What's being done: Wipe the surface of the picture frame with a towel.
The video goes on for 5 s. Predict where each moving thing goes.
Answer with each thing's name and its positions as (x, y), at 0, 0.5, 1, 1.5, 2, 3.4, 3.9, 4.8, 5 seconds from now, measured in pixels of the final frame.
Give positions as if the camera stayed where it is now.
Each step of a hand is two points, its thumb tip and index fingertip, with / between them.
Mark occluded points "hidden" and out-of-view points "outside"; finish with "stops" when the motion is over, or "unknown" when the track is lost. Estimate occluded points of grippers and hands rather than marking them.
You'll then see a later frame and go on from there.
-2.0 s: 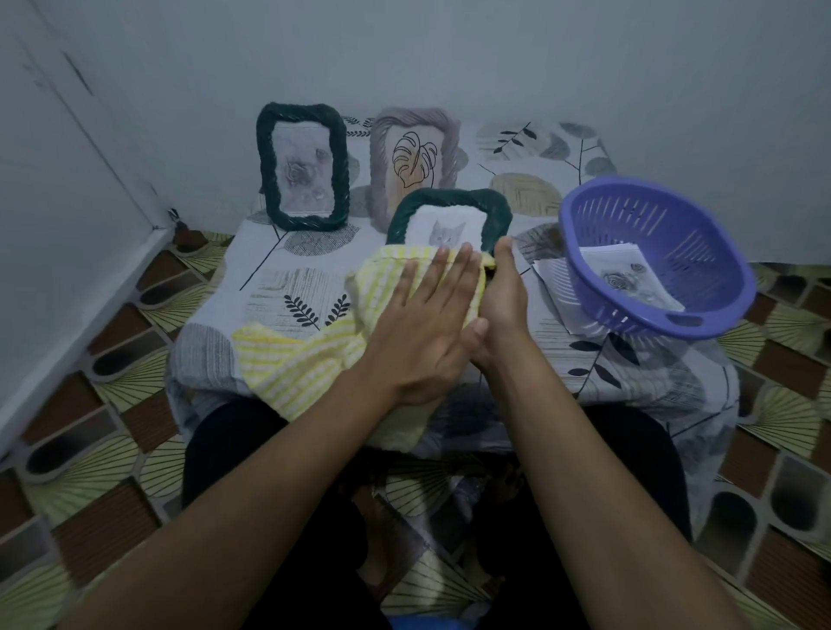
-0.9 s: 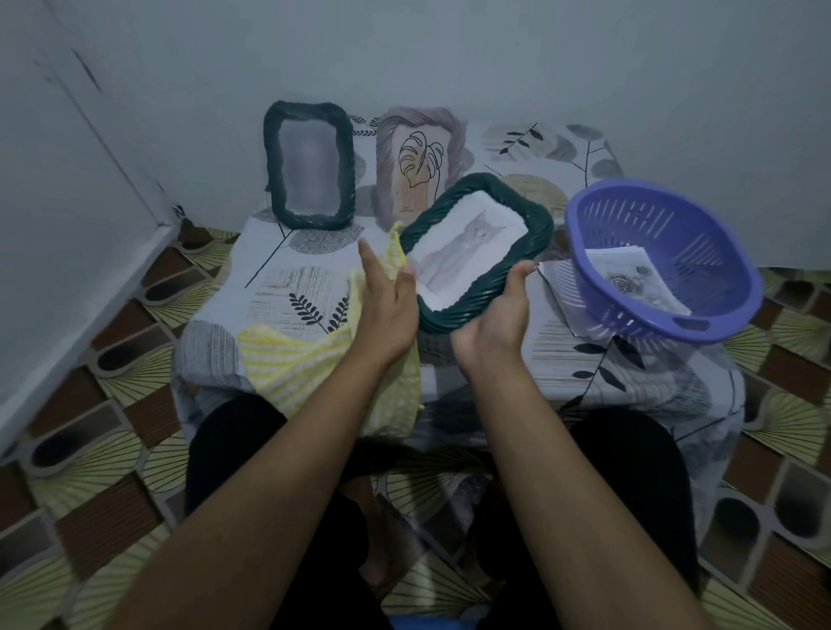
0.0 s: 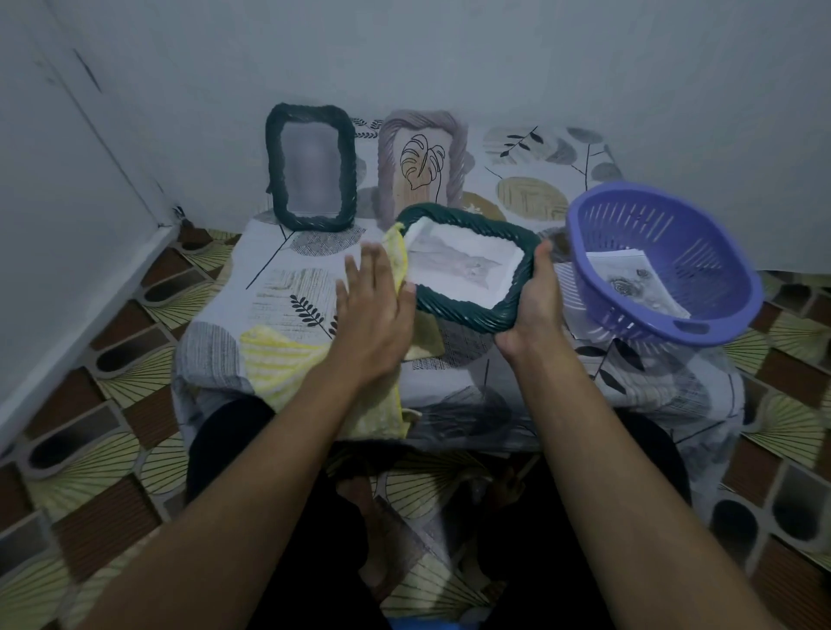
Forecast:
green picture frame with cat drawing: (457, 265) (447, 278) (431, 263) (426, 251) (437, 277) (463, 282) (458, 285) (463, 281) (467, 261)
yellow striped towel: (335, 353) (357, 344) (346, 342) (352, 334) (368, 336) (341, 349) (315, 295) (297, 294) (297, 294)
left hand: (409, 280)/(374, 244) (431, 260)/(421, 216) (456, 313)/(479, 273) (466, 314)/(479, 261) (422, 244)/(395, 199) (364, 385)/(374, 333) (288, 264)/(285, 250) (403, 298)/(412, 275) (420, 287)/(414, 283)
right hand: (541, 244)/(488, 240) (515, 258)/(466, 255) (514, 251)/(466, 254) (500, 248)/(459, 250) (507, 254)/(455, 252) (539, 277)/(494, 269) (531, 279)/(488, 272) (532, 261)/(496, 258) (545, 271)/(500, 268)

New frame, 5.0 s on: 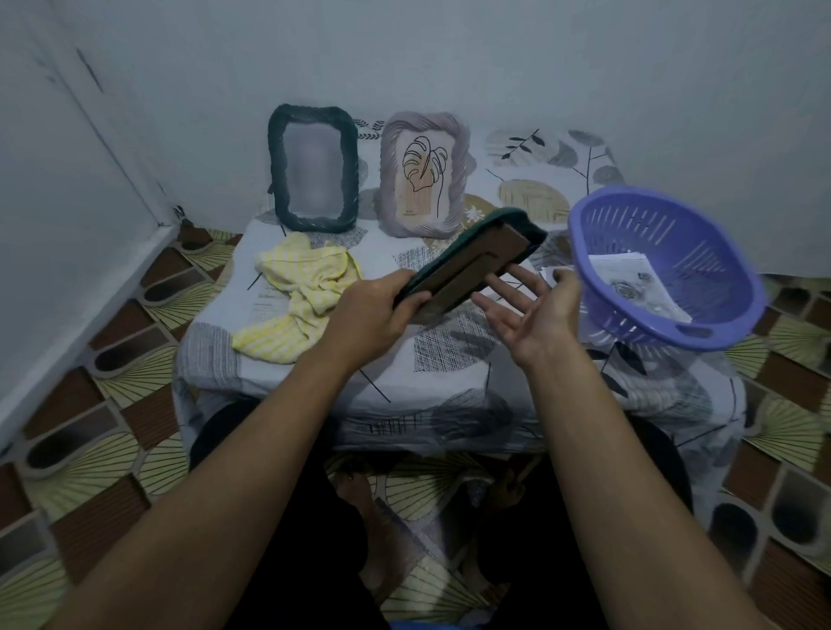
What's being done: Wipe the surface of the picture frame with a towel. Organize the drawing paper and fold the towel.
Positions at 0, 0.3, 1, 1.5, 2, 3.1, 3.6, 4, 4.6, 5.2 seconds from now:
green picture frame with cat drawing: (470, 264) (457, 266) (457, 273) (461, 260) (472, 257) (485, 210) (522, 160) (533, 169) (529, 179) (523, 179)
left hand: (424, 289)/(417, 285) (428, 281)/(428, 282) (428, 292)/(406, 252) (462, 292)/(426, 258) (447, 263)/(440, 265) (443, 233)/(452, 236) (471, 138)/(510, 148) (488, 131)/(510, 162) (483, 161)/(515, 176) (474, 155)/(490, 178)
right hand: (549, 274)/(503, 271) (509, 283)/(515, 275) (480, 294)/(493, 272) (482, 286)/(502, 259) (538, 261)/(498, 258) (539, 198)/(541, 179) (569, 153)/(574, 135) (583, 158)/(589, 144) (573, 175)/(569, 161) (563, 172)/(562, 166)

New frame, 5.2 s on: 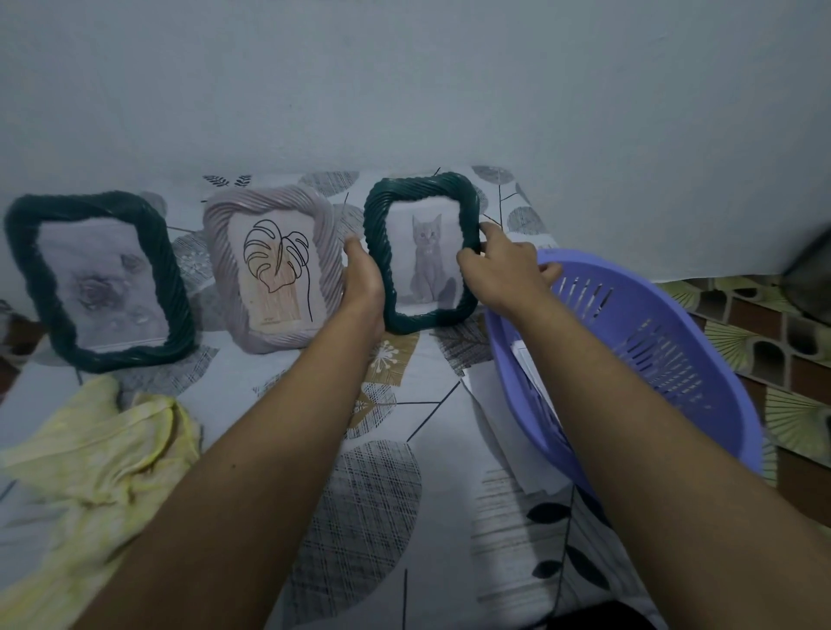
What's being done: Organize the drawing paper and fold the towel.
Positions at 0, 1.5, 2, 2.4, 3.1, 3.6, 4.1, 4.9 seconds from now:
stack of drawing papers: (504, 422) (526, 432) (501, 409) (414, 399) (369, 412) (364, 412) (365, 426) (610, 345)
purple plastic basket: (623, 370) (640, 374) (643, 373) (623, 375) (625, 385) stops
left hand: (351, 231)/(384, 248) (518, 396)/(496, 369) (479, 380)/(477, 365) (382, 375)/(372, 346) (325, 359)/(328, 360) (320, 388)/(326, 367) (332, 408)/(345, 381) (565, 343)/(550, 308)
right hand: (468, 249)/(466, 236) (517, 344)/(513, 351) (524, 331)/(516, 339) (491, 348)/(499, 337) (409, 428)/(391, 398) (388, 416)/(397, 386) (399, 402)/(382, 384) (655, 343)/(607, 316)

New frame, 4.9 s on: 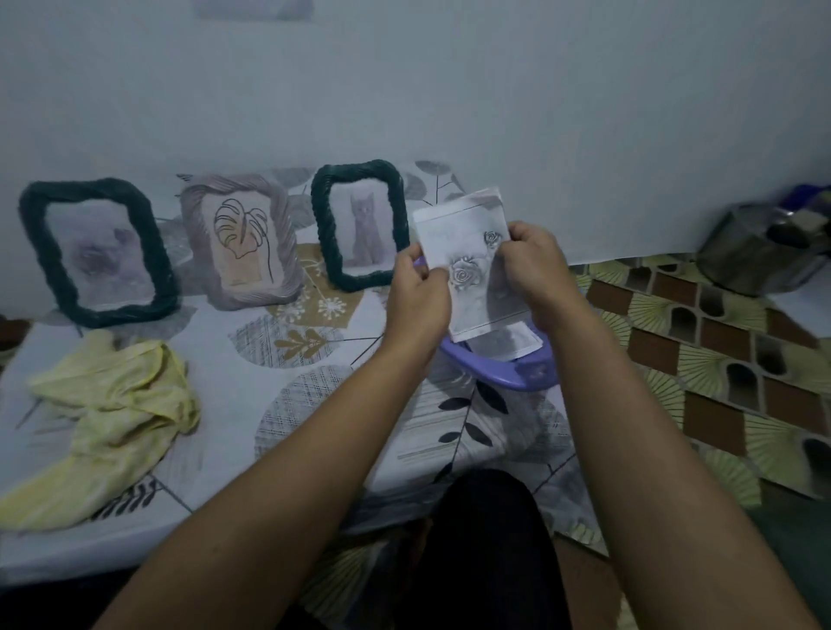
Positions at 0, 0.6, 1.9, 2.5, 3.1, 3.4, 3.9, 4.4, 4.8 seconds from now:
yellow striped towel: (110, 422) (110, 422) (110, 422) (110, 422) (110, 422) (110, 422) (135, 395) (173, 418) (243, 377)
stack of drawing papers: (470, 264) (492, 305) (482, 331) (481, 330) (472, 330) stops
left hand: (446, 268)/(438, 247) (470, 259)/(495, 283) (467, 291)/(466, 281) (467, 296)/(469, 292) (408, 253)/(420, 242) (284, 361)/(287, 351) (121, 411)/(85, 402) (147, 404)/(131, 395) (148, 380)/(160, 370)
right hand: (502, 263)/(475, 249) (499, 295)/(503, 284) (499, 361)/(496, 300) (499, 362)/(498, 297) (432, 262)/(423, 259) (297, 330)/(295, 330) (136, 428)/(171, 388) (186, 358)/(197, 391) (270, 297)/(269, 334)

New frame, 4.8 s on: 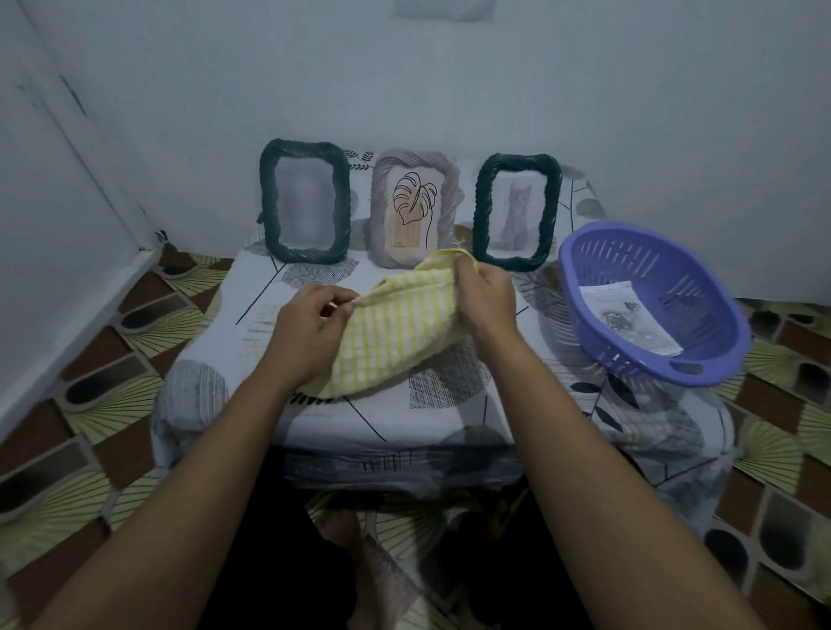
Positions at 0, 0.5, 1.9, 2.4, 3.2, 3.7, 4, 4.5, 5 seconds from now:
yellow striped towel: (393, 325) (417, 337) (429, 316) (426, 329) (418, 335) (407, 305) (409, 271) (415, 262) (414, 263)
left hand: (349, 305)/(357, 299) (377, 305)/(359, 287) (352, 287)/(336, 260) (337, 306)/(307, 267) (319, 281)/(294, 263) (300, 243)/(276, 231) (285, 207)/(283, 190) (281, 183)/(278, 167) (282, 188)/(280, 195)
right hand: (457, 256)/(455, 285) (506, 278)/(485, 286) (531, 266)/(503, 287) (538, 274)/(508, 284) (515, 293)/(498, 303) (521, 240)/(518, 255) (535, 199)/(538, 218) (543, 206)/(550, 212) (543, 218)/(555, 214)

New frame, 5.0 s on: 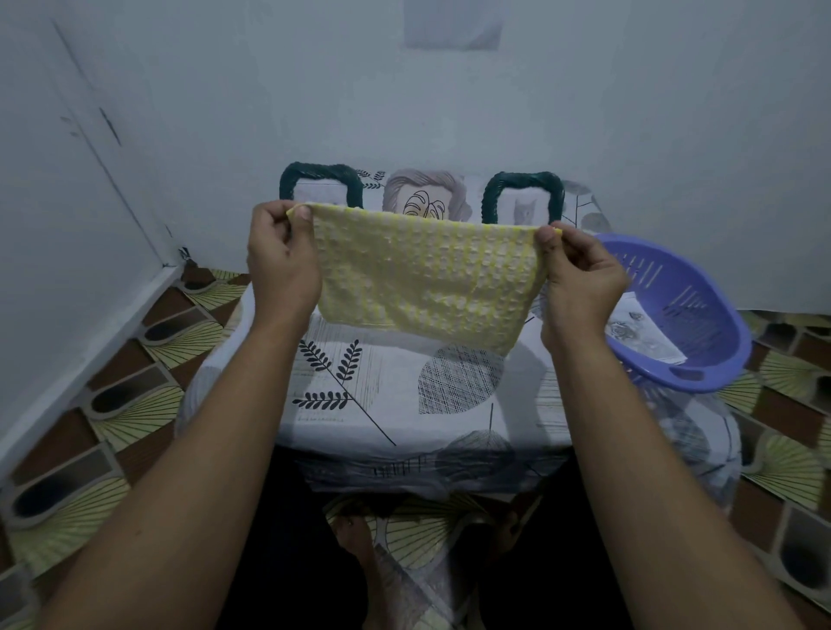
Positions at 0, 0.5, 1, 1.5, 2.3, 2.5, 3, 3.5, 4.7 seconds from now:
yellow striped towel: (423, 275) (421, 317) (427, 337) (427, 336) (399, 311) (391, 315) (388, 316) (404, 315) (401, 301)
left hand: (302, 207)/(300, 213) (363, 220)/(352, 233) (434, 253)/(431, 243) (439, 252)/(438, 248) (394, 237)/(406, 237) (380, 235)/(389, 236) (352, 238)/(363, 236) (340, 254)/(345, 217) (377, 221)/(378, 227)
right hand: (542, 232)/(554, 227) (488, 238)/(499, 244) (452, 245)/(449, 241) (447, 247)/(439, 239) (442, 288)/(443, 266) (440, 283)/(450, 270) (438, 278)/(440, 275) (437, 265)/(453, 219) (432, 353)/(444, 363)

